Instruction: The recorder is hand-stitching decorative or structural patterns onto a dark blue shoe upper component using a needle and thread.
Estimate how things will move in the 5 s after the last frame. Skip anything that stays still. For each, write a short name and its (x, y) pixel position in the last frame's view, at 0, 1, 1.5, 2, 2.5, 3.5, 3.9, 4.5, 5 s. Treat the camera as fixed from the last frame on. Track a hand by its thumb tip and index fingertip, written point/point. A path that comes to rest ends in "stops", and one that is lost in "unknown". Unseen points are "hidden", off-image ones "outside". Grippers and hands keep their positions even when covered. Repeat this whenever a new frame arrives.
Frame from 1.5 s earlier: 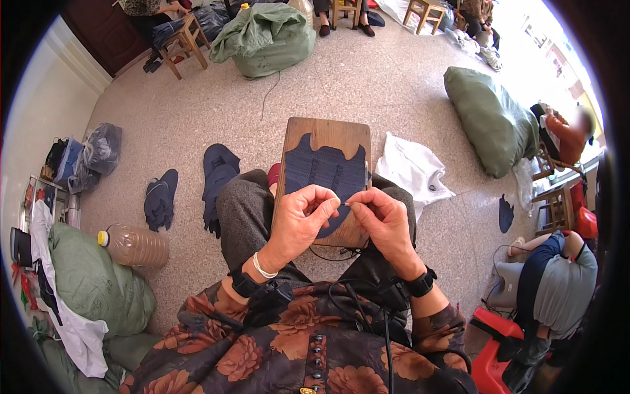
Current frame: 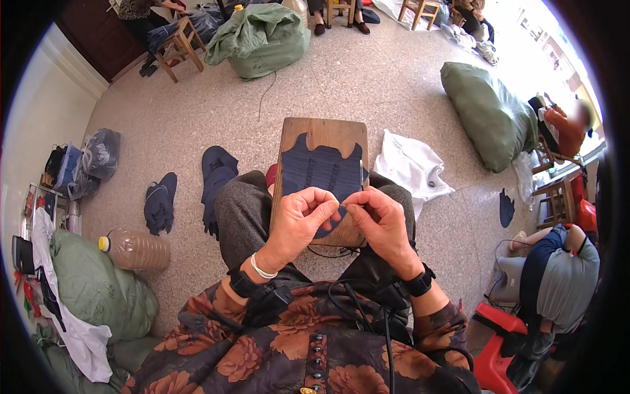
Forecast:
dark lacing cord: (341, 204) (339, 209) (338, 210) (336, 213) (341, 218) (296, 202) (308, 196) (273, 181) (271, 188)
metal needle: (361, 176) (356, 176) (356, 177) (348, 182) (355, 186) (410, 165) (392, 169) (342, 197) (340, 198)
metal needle: hidden hidden hidden hidden hidden hidden (235, 129) (329, 195) (331, 204)
left hand: (336, 203)/(337, 205) (333, 209)/(335, 211) (330, 210)/(332, 212) (331, 214)/(333, 215) (335, 218)/(337, 220) (212, 139)/(215, 141) (228, 135)/(226, 138) (322, 196)/(319, 193) (321, 208)/(321, 204)
right hand: (348, 207)/(347, 205) (349, 212)/(349, 208) (349, 212)/(349, 208) (345, 215)/(345, 212) (350, 216)/(350, 215) (411, 181)/(406, 163) (395, 175)/(388, 177) (350, 198)/(352, 200) (349, 198)/(352, 200)

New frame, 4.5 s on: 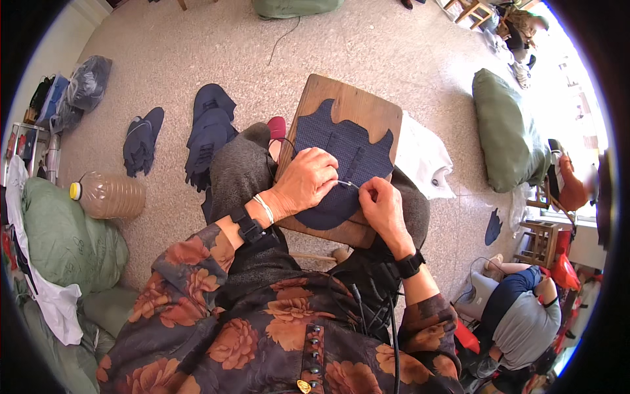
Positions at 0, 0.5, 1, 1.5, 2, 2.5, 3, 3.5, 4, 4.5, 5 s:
dark lacing cord: (279, 148) (274, 156) (274, 156) (273, 154) (277, 158) (277, 157) (275, 155) (312, 227) (308, 229) (312, 234) (314, 236)
metal needle: (354, 185) (352, 186) (354, 182) (350, 176) (347, 180) (352, 182) (341, 173) (315, 164) (315, 165) hidden hidden
metal needle: (344, 182) (341, 192) (340, 191) (342, 192) (347, 200) (348, 197) hidden hidden hidden hidden hidden
left hand: (335, 181)/(332, 177) (329, 193)/(330, 189) (327, 191)/(329, 187) (328, 191)/(328, 186) (333, 196)/(334, 192) (335, 194)/(335, 189) (332, 183)/(332, 179) (307, 163)/(308, 159) (306, 161)/(304, 163) (317, 165)/(317, 162) (314, 161)/(311, 160)
right hand: (363, 189)/(365, 192) (362, 189)/(365, 192) (364, 184)/(367, 188) (359, 177)/(363, 178) (354, 181)/(357, 180) (361, 185)/(363, 184) (359, 185)/(362, 180) (346, 174)/(351, 172) (337, 187)/(343, 166) (334, 186)/(339, 163) (341, 184)/(348, 170)

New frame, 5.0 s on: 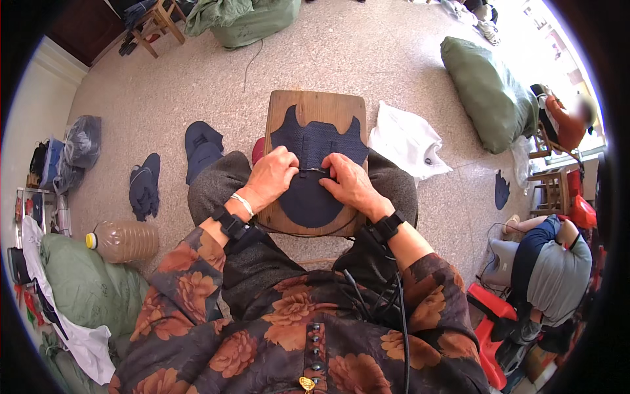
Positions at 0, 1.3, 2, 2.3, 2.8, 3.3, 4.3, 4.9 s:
dark lacing cord: (310, 235) (312, 239) (308, 239) (306, 239) (304, 240) (302, 240) (319, 189) (320, 183)
left hand: (294, 167)/(291, 166) (320, 170)/(319, 168) (317, 172)/(319, 170) (320, 171)/(321, 168) (314, 169)/(316, 166) (315, 169)/(315, 169) (323, 171)/(323, 164) (314, 176)/(315, 166)
right hand: (324, 182)/(327, 167) (346, 169)/(336, 158) (344, 171)/(337, 158) (342, 174)/(336, 160) (338, 176)/(333, 162) (338, 176)/(332, 161) (326, 177)/(324, 169) (324, 177)/(322, 180)

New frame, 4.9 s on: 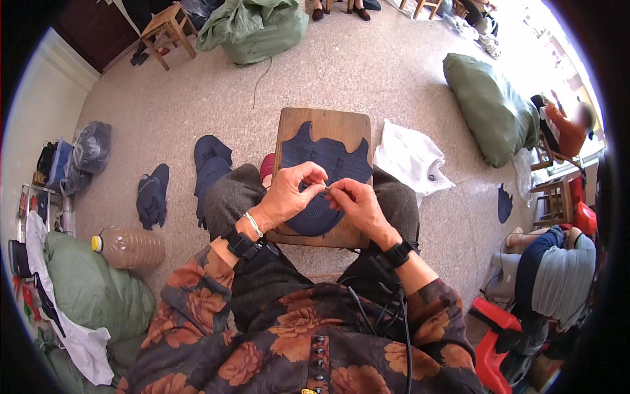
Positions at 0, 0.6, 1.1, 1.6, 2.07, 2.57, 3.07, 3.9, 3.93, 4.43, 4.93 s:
dark lacing cord: (328, 195) (328, 195) (330, 192) (329, 203) (336, 204) (334, 202) (329, 186) (317, 195) (317, 194) (316, 191) (311, 198)
metal needle: hidden hidden hidden hidden hidden hidden hidden hidden hidden (338, 185) (329, 171)
left hand: (322, 188)/(323, 179) (302, 184)/(298, 180) (308, 182)/(304, 181) (309, 180)/(307, 179) (310, 185)/(310, 180) (311, 187)/(309, 181) (311, 187)/(309, 184) (294, 195)/(291, 196) (293, 190)/(292, 191) (309, 197)/(308, 191) (309, 197)/(308, 190)
right hand: (332, 190)/(329, 192) (343, 205)/(343, 206) (329, 183)/(330, 179) (325, 185)/(326, 179) (324, 187)/(329, 184) (328, 187)/(331, 186) (340, 185)/(341, 187) (341, 182)/(340, 184) (341, 182)/(340, 184) (335, 176)/(329, 176) (333, 176)/(330, 182)

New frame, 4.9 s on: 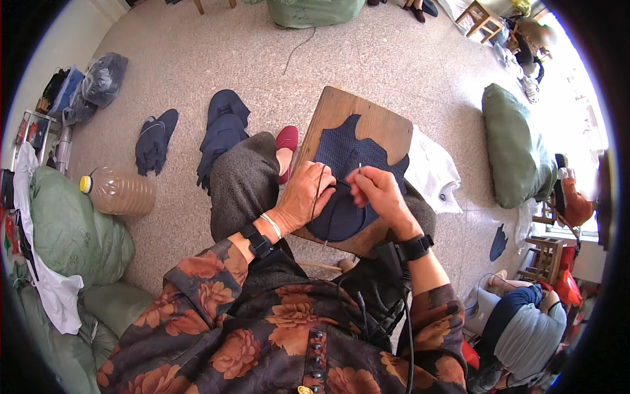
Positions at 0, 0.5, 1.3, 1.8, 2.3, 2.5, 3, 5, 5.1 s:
dark lacing cord: (333, 192) (348, 196) (354, 192) (355, 193) (357, 194) (356, 197) (365, 181) (347, 190) (349, 190)
metal needle: (359, 168) (384, 178) (391, 166) (404, 166) (415, 167) (411, 170) (399, 142) (378, 161) (384, 164)
metal needle: (325, 243) (325, 243) (325, 243) (330, 247) (334, 250) (347, 247) hidden hidden hidden
left hand: (330, 190)/(333, 183) (317, 192)/(323, 182) (320, 215)/(332, 200) (331, 220)/(330, 215) (326, 223)/(337, 223) (336, 231)/(337, 229) (370, 159)/(369, 159) (308, 179)/(330, 159) (309, 178)/(332, 160)
right hand: (363, 176)/(357, 180) (389, 184)/(382, 178) (395, 182)/(394, 176) (404, 193)/(401, 176) (411, 187)/(408, 177) (408, 185)/(405, 177) (388, 154)/(384, 153) (373, 181)/(366, 185) (379, 185)/(371, 189)

